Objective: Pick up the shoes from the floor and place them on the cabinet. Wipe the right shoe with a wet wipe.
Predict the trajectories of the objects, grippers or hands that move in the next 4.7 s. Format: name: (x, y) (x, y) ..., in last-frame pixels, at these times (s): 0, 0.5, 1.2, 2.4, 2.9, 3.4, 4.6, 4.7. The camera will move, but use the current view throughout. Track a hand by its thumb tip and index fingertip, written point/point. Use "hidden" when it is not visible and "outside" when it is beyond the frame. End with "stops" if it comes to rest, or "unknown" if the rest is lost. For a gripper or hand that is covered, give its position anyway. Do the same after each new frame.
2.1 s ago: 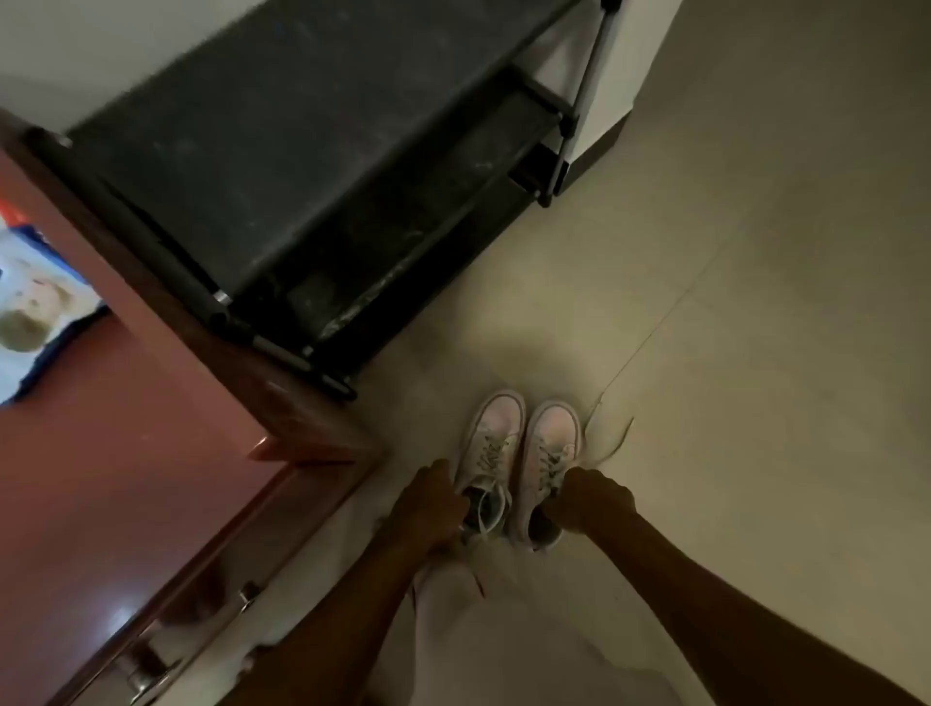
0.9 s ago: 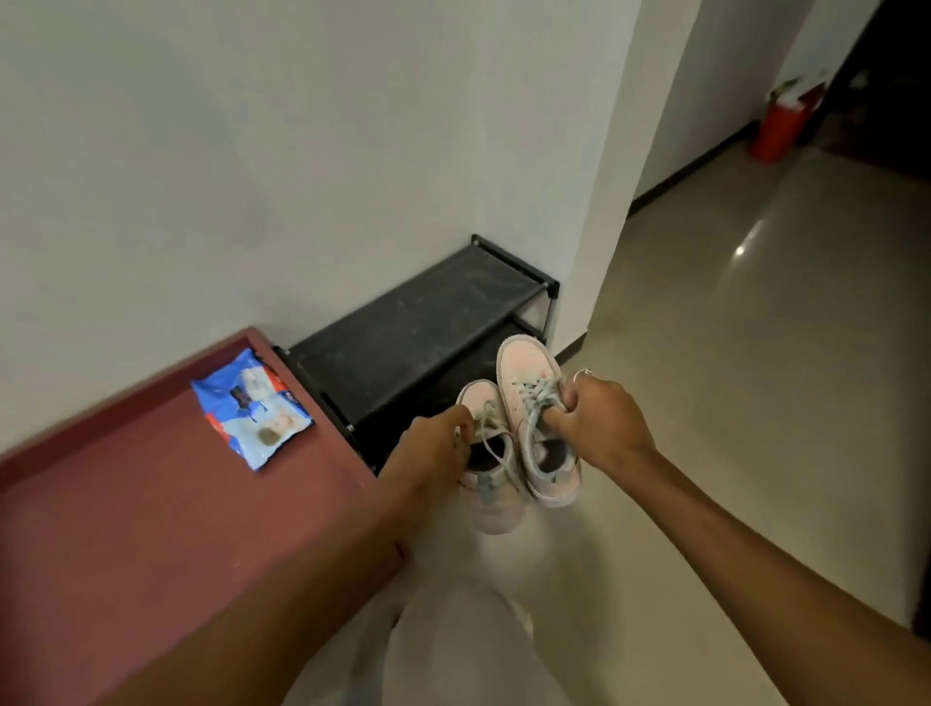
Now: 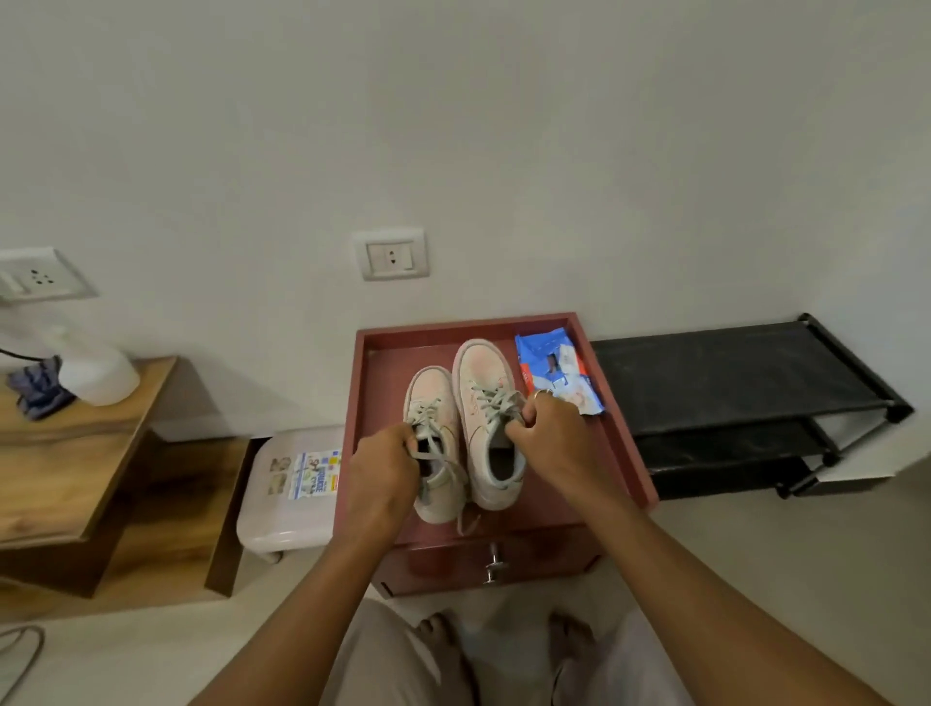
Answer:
pink high-top sneaker: (433, 441) (419, 446) stops
pink high-top sneaker: (489, 422) (479, 451) (480, 436) (469, 430) (478, 433) (488, 432) (483, 444) (480, 447)
small crumpled wet wipe: hidden hidden hidden (504, 402) (474, 427) hidden (511, 386) (507, 407)
left hand: (395, 461)/(412, 464) (391, 467)/(406, 472) (475, 474)/(495, 463) (495, 463)/(500, 447) (487, 476)/(490, 448) (488, 428)/(498, 426) (504, 442)/(519, 449) (519, 456)/(519, 449)
right hand: (517, 422)/(531, 427) (500, 444)/(516, 450) (566, 371)/(564, 373) (513, 399)/(507, 393) (483, 431)/(482, 431) (486, 436)/(488, 442) (528, 385)/(517, 372) (525, 403)/(504, 396)

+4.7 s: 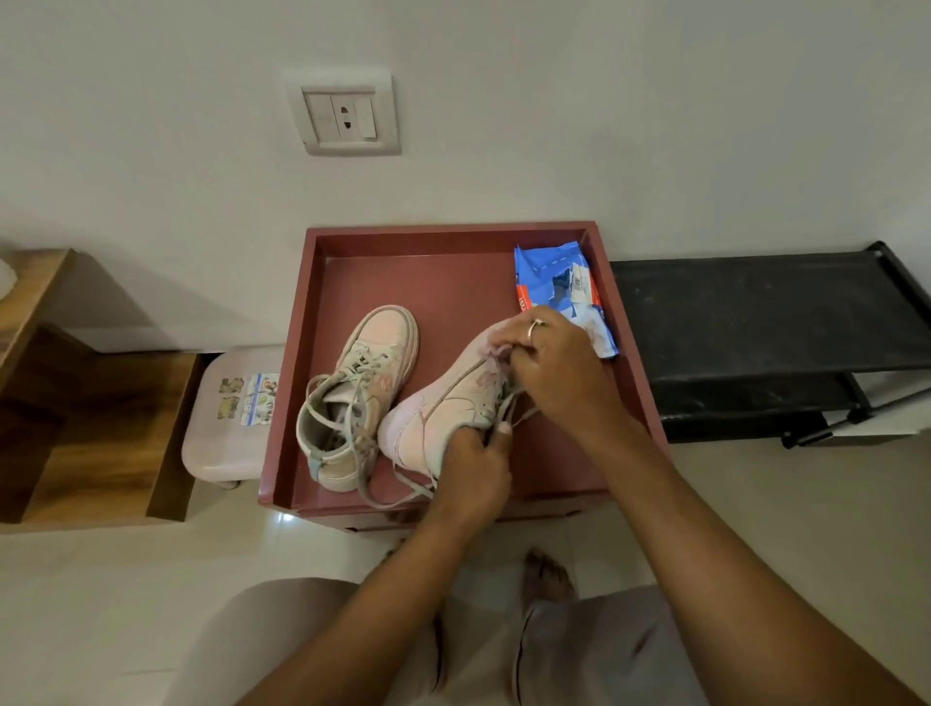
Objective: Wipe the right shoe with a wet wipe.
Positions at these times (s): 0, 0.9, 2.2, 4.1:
pink high-top sneaker: (457, 399) (473, 399) (477, 405) (488, 413)
small crumpled wet wipe: (496, 349) (502, 375) (486, 413) (485, 396)
left hand: (507, 416)/(508, 403) (527, 445)/(525, 423) (528, 453)/(533, 447) (526, 472)/(521, 462)
right hand: (521, 345)/(494, 333) (508, 376)/(498, 354) (491, 412)/(481, 408) (486, 388)/(489, 381)

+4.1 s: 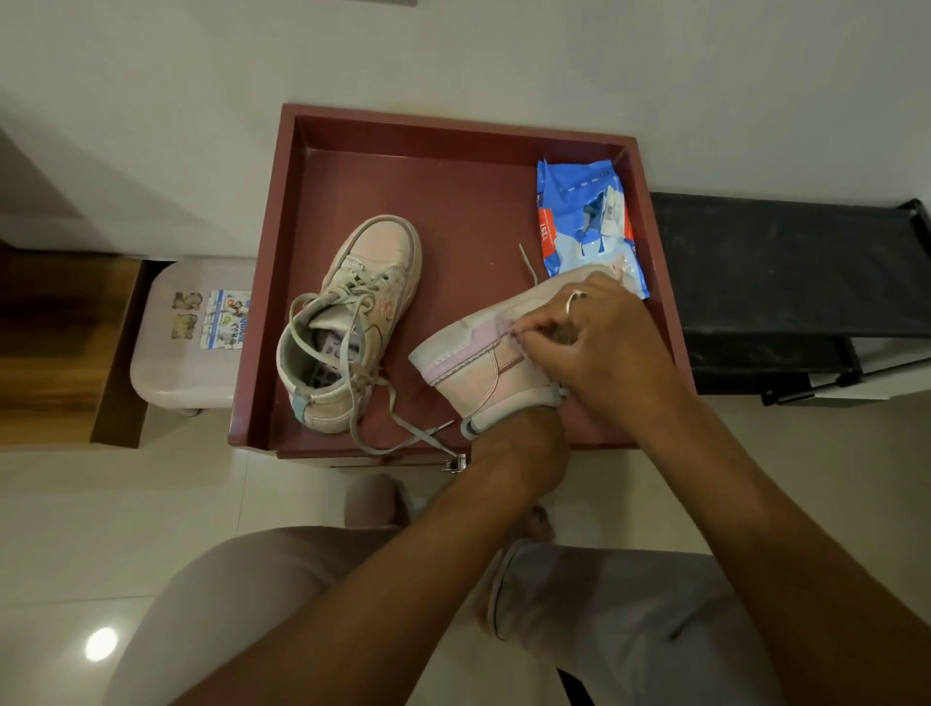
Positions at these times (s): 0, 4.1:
small crumpled wet wipe: (512, 335) (508, 307)
left hand: (543, 422)/(534, 411) (550, 427)/(546, 431)

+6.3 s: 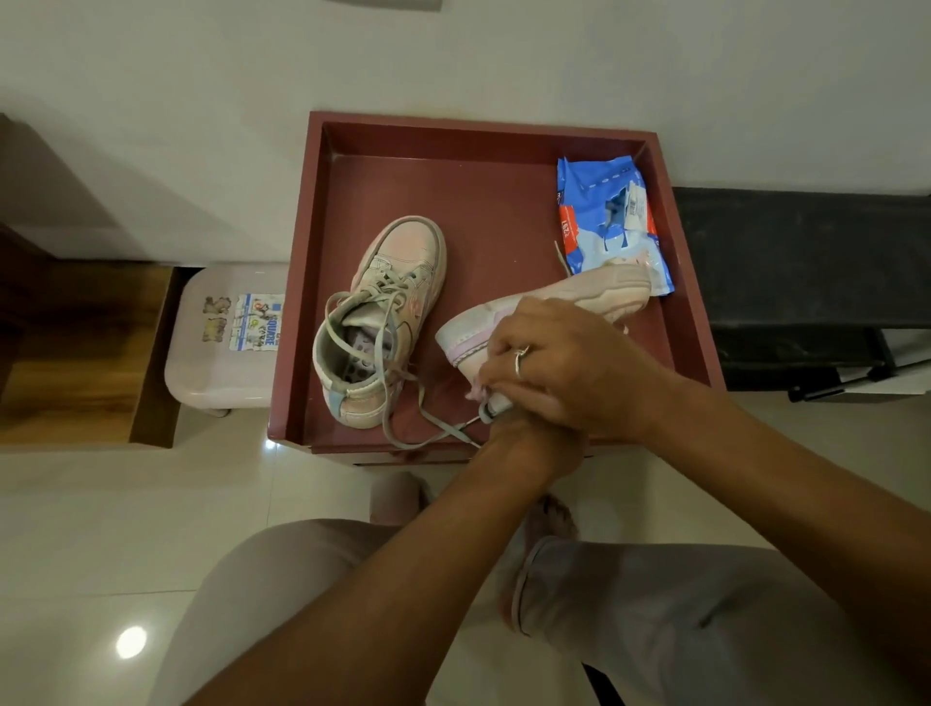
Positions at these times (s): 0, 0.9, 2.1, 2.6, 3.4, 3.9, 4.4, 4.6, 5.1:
pink high-top sneaker: (524, 332) (525, 332) (519, 339) (527, 335) (522, 341) (540, 312) (569, 326) (571, 326) (558, 328)
small crumpled wet wipe: (476, 392) (459, 364) (486, 349) (496, 363) (550, 315) (639, 250) (620, 253) (593, 295) (600, 293)
left hand: (559, 420)/(543, 408) (566, 414)/(553, 406) (557, 411)/(546, 409) (557, 416)/(543, 399) (557, 420)/(546, 394) (591, 309)/(577, 294) (544, 296)/(557, 333) (549, 301)/(561, 333) (551, 328)/(551, 326)
right hand: (487, 372)/(491, 370) (462, 355)/(490, 358) (499, 332)/(506, 330) (513, 358)/(509, 351) (561, 317)/(558, 303) (643, 258)/(645, 235) (635, 254)/(625, 243) (602, 287)/(593, 275) (619, 298)/(605, 288)

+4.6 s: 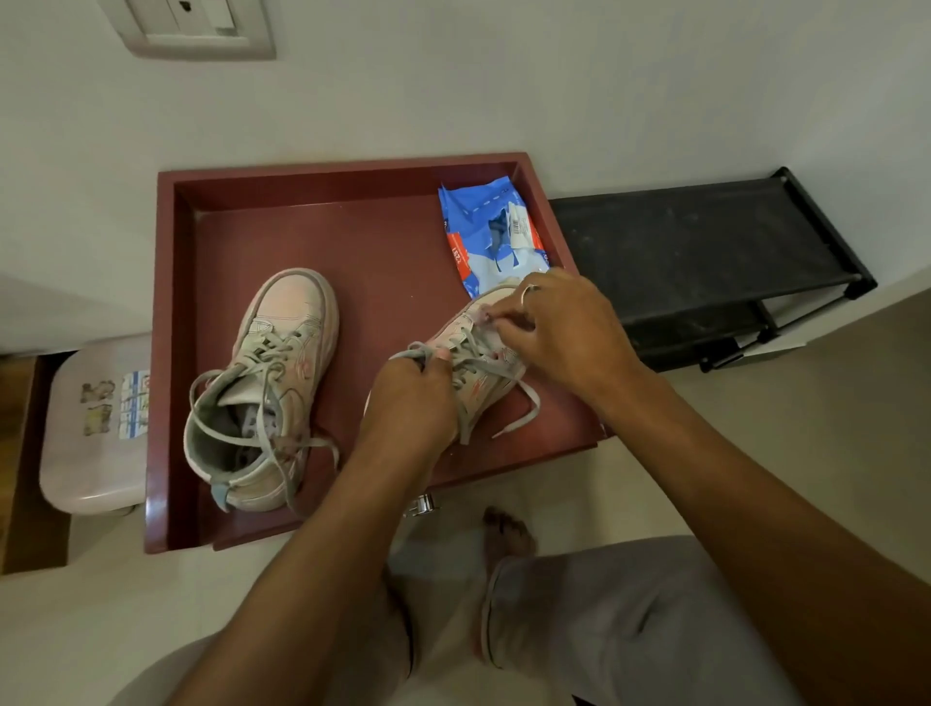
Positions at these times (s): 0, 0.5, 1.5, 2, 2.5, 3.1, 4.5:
pink high-top sneaker: (465, 361) (456, 363) (429, 358) (434, 362) (431, 358) (433, 362) (446, 368)
small crumpled wet wipe: (486, 323) (490, 322) (428, 367) (447, 336) (433, 368) (427, 346) (476, 337)
left hand: (438, 340)/(457, 369) (447, 366)/(450, 361) (406, 354)/(427, 346) (413, 357)/(429, 347) (408, 352)/(428, 347) (419, 380)/(445, 360) (457, 375)/(455, 358)
right hand: (491, 315)/(482, 302) (508, 323)/(494, 316) (448, 367)/(435, 358) (462, 346)/(450, 338) (446, 370)/(438, 361) (446, 348)/(433, 338) (482, 328)/(484, 333)

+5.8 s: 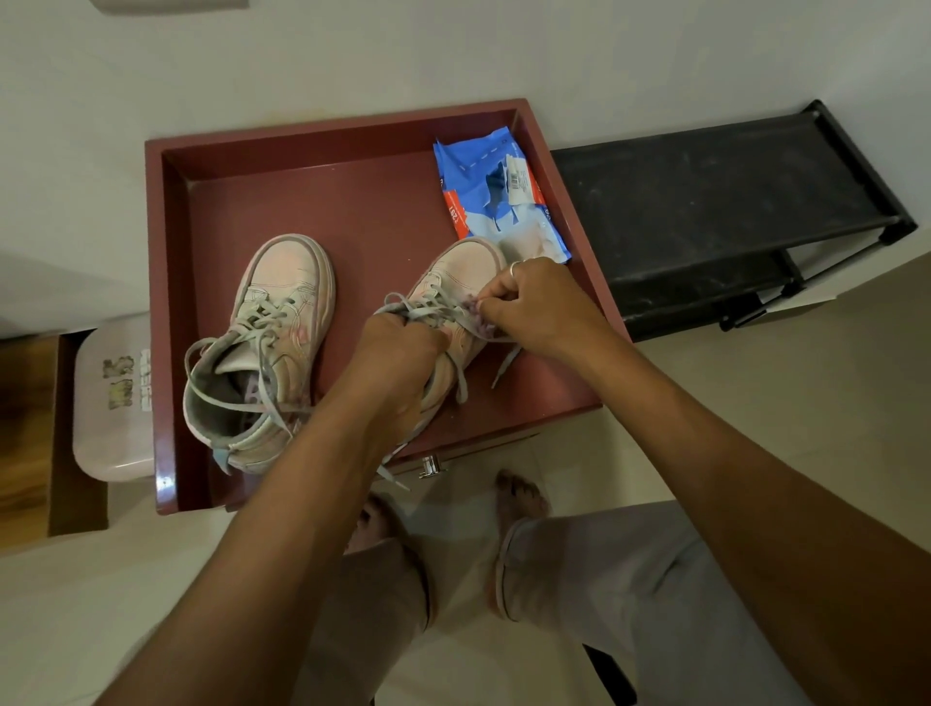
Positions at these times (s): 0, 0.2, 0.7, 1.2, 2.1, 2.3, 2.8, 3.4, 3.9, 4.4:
small crumpled wet wipe: (470, 306) (473, 293) (464, 305) (461, 288) (458, 287) (468, 269) (439, 268) (431, 270) (466, 243) (484, 253)
right hand: (479, 301)/(479, 317) (480, 287)/(477, 298) (471, 300)/(472, 316) (471, 275)/(471, 287) (468, 274)/(467, 279) (467, 248)/(468, 250) (453, 256)/(442, 261) (440, 252)/(432, 262) (475, 233)/(463, 237) (489, 243)/(486, 246)

